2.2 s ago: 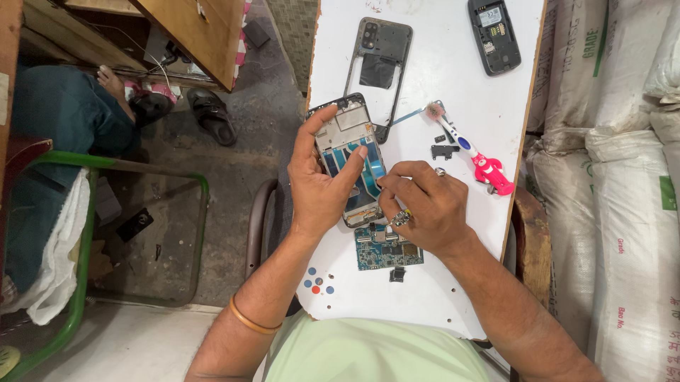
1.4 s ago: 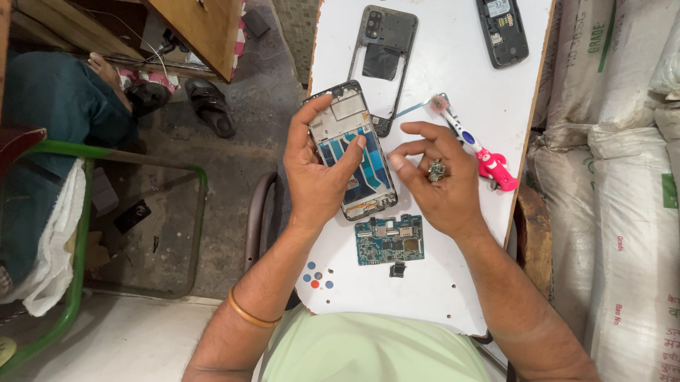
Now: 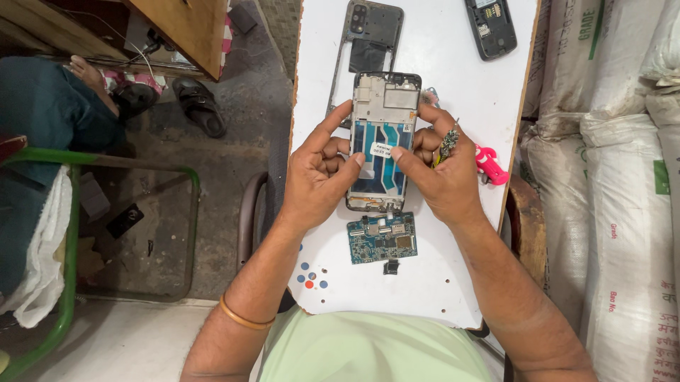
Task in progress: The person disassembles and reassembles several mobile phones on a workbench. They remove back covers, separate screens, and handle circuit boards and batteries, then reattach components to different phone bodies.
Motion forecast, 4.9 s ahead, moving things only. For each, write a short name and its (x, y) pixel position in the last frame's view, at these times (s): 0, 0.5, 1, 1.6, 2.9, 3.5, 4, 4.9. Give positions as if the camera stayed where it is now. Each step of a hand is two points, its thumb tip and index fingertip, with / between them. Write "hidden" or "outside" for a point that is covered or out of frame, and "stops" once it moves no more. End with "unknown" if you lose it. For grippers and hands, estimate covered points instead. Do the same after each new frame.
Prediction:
smartphone chassis with blue flex cables: (382, 142) (388, 155) (381, 154) (382, 149) (354, 138) (383, 116) (371, 124) (381, 150)
small yellow screwdriver: (438, 156) (440, 158) (426, 171) (433, 160) (414, 177) (430, 165) (418, 173) (420, 171)
left hand: (359, 158)/(348, 105) (368, 164)/(362, 117) (359, 153)/(351, 117) (362, 160)/(350, 111) (338, 138)/(325, 96) (365, 166)/(347, 102) (347, 144)/(346, 118) (360, 149)/(352, 167)
right hand: (395, 149)/(406, 106) (400, 144)/(412, 123) (373, 173)/(404, 105) (396, 143)/(396, 107) (372, 182)/(375, 128) (387, 156)/(400, 121) (380, 174)/(385, 130) (405, 142)/(401, 139)

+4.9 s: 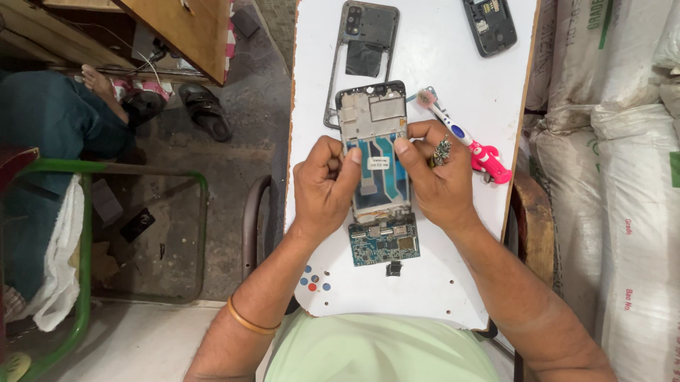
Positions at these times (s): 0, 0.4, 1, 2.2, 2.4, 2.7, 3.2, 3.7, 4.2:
smartphone chassis with blue flex cables: (377, 152) (355, 141) (384, 126) (365, 109) (366, 111) (358, 110) (360, 112) (355, 104) (355, 108)
small yellow screwdriver: (417, 172) (417, 171) (430, 164) (422, 164) (423, 163) (426, 165) (425, 167) hidden hidden
left hand: (356, 152)/(349, 170) (333, 139)/(336, 150) (364, 164)/(362, 135) (355, 160)/(345, 124) (360, 163)/(345, 125) (355, 159)/(343, 129) (358, 161)/(346, 136) (360, 158)/(334, 114) (359, 164)/(334, 113)
right hand: (401, 144)/(397, 140) (385, 176)/(380, 127) (386, 162)/(400, 128) (389, 166)/(384, 134) (387, 165)/(388, 140) (390, 163)/(385, 138) (389, 167)/(382, 146) (391, 164)/(376, 134) (380, 171)/(371, 137)

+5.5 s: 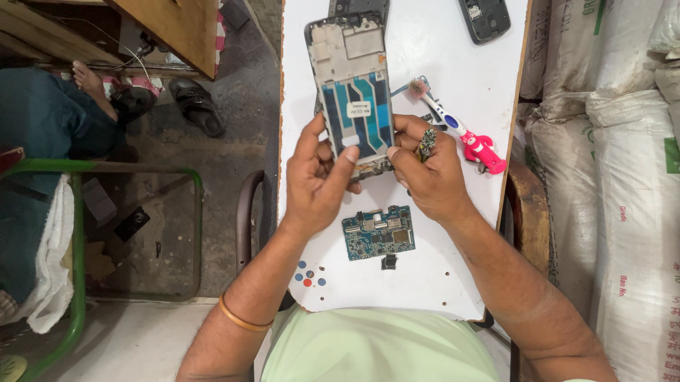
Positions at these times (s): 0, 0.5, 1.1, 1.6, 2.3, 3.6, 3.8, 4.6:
smartphone chassis with blue flex cables: (352, 95) (372, 109) (373, 120) (372, 121) (388, 135) (372, 149) (371, 152) (377, 138)
small yellow screwdriver: (419, 154) (435, 144) (425, 157) (418, 160) (434, 148) hidden hidden (431, 149)
left hand: (350, 150)/(335, 107) (351, 154)/(351, 114) (336, 143)/(361, 130) (334, 143)/(360, 132) (356, 155)/(373, 148) (342, 144)/(342, 115) (342, 140)/(344, 122) (339, 137)/(349, 116)
right hand: (393, 151)/(378, 126) (400, 141)/(400, 101) (379, 150)/(399, 91) (369, 170)/(391, 96) (383, 141)/(396, 113) (386, 146)/(377, 121) (385, 155)/(378, 124) (398, 146)/(398, 95)

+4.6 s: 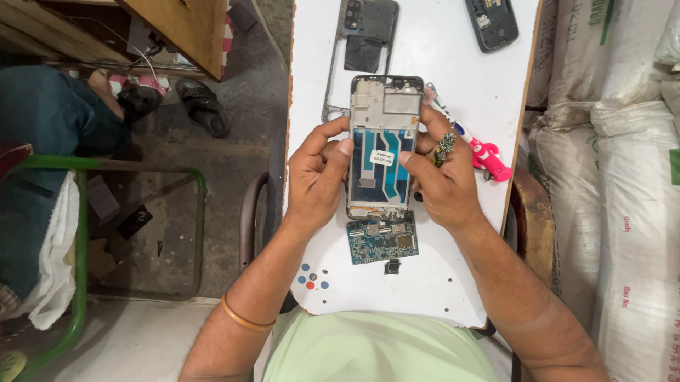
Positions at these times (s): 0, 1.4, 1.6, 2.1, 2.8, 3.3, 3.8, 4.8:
smartphone chassis with blue flex cables: (384, 146) (391, 132) (396, 141) (396, 141) (396, 141) (396, 141) (409, 76) (413, 97)
black smartphone back frame: (362, 53) (362, 53) (362, 53) (362, 53) (362, 53) (362, 53) (362, 53) (352, 35)
pink and blue toothbrush: (467, 139) (467, 139) (467, 139) (467, 139) (467, 139) (467, 139) (472, 97) (458, 112)
small yellow screwdriver: (437, 158) (446, 140) (493, 157) (501, 215) (510, 276) hidden hidden (469, 136)
left hand: (346, 145)/(356, 124) (292, 244)/(282, 212) (285, 244)/(288, 220) (290, 239)/(292, 219) (338, 254)/(315, 219) (374, 261)/(364, 216) (371, 265)/(366, 221) (414, 168)/(400, 96)
right hand: (404, 155)/(405, 104) (404, 137)/(411, 87) (450, 153)/(472, 106) (454, 247)/(470, 219) (475, 256)/(505, 231) (417, 197)/(427, 171) (395, 148)/(399, 106) (454, 127)/(464, 105)

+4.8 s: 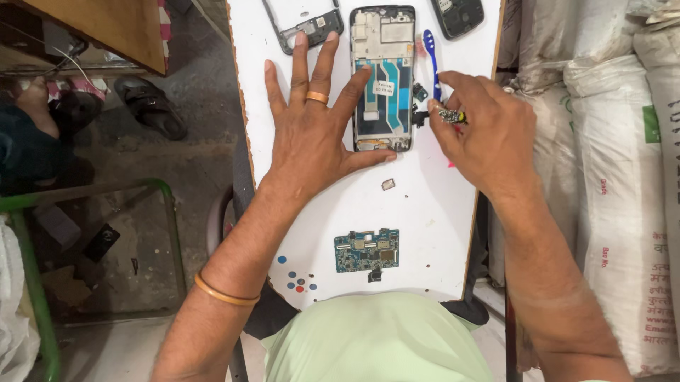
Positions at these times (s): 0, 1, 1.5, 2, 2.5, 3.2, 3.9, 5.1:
smartphone chassis with blue flex cables: (382, 80) (399, 11) (398, 1) (361, 57) stops
black smartphone back frame: (301, 11) outside outside outside outside hidden hidden hidden
pink and blue toothbrush: (437, 90) (415, 154) stops
black keypad phone body: (458, 12) (471, 16) (466, 37) (472, 36) (450, 138) (343, 195) (340, 202) (374, 194)
black keypad phone front cover: hidden hidden hidden hidden (450, 138) (343, 195) (338, 204) hidden
small yellow screwdriver: (450, 116) (486, 34) (461, 75) (471, 86) (492, 175) (413, 220) (401, 232) (426, 214)
black plastic speaker module: (420, 118) (374, 90) (367, 84) stops
left hand: (393, 157)/(369, 77) (369, 84)/(350, 36) (369, 74)/(349, 24) (314, 32)/outside (324, 147)/(312, 117) (308, 175)/(334, 164) (326, 182)/(336, 147) (367, 235)/(360, 169)
right hand: (434, 106)/(443, 80) (429, 39)/outside (429, 78)/(452, 25) (449, 79)/(478, 16) (499, 137)/(475, 132) (388, 200)/(363, 190) (353, 250)/(355, 217) (392, 209)/(399, 151)

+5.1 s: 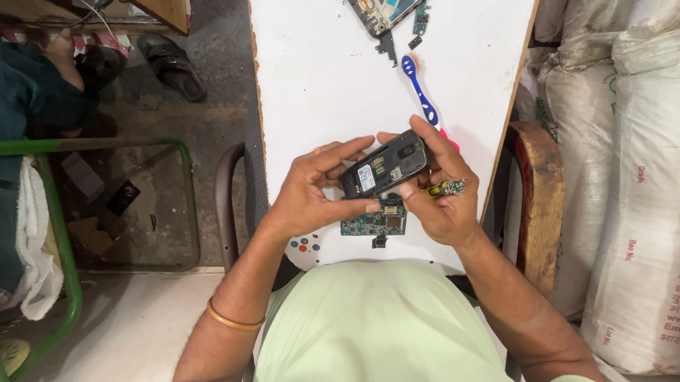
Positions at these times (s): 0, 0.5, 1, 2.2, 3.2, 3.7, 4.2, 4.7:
pink and blue toothbrush: (433, 121) (433, 121) (433, 121) (433, 121) (429, 134) (432, 103) stops
black keypad phone body: (385, 167) (383, 171) (387, 167) (320, 125) (318, 130) (312, 127) (362, 146) (312, 131)
black keypad phone front cover: hidden hidden (420, 157) (389, 151) (385, 166) (403, 149) stops
small yellow screwdriver: (438, 190) (430, 191) (432, 188) (441, 170) hidden hidden hidden hidden
left hand: (374, 209)/(372, 140) (381, 207)/(374, 157) (382, 199)/(372, 142) (301, 140)/(332, 127) (315, 148)/(324, 110) (310, 146)/(314, 115) (357, 168)/(360, 137) (310, 148)/(315, 130)
right hand: (402, 183)/(415, 121) (406, 179)/(406, 125) (410, 176)/(415, 124) (407, 151)/(419, 112) (421, 137)/(428, 122) (439, 115)/(435, 100) (390, 175)/(394, 150) (365, 231)/(368, 211)

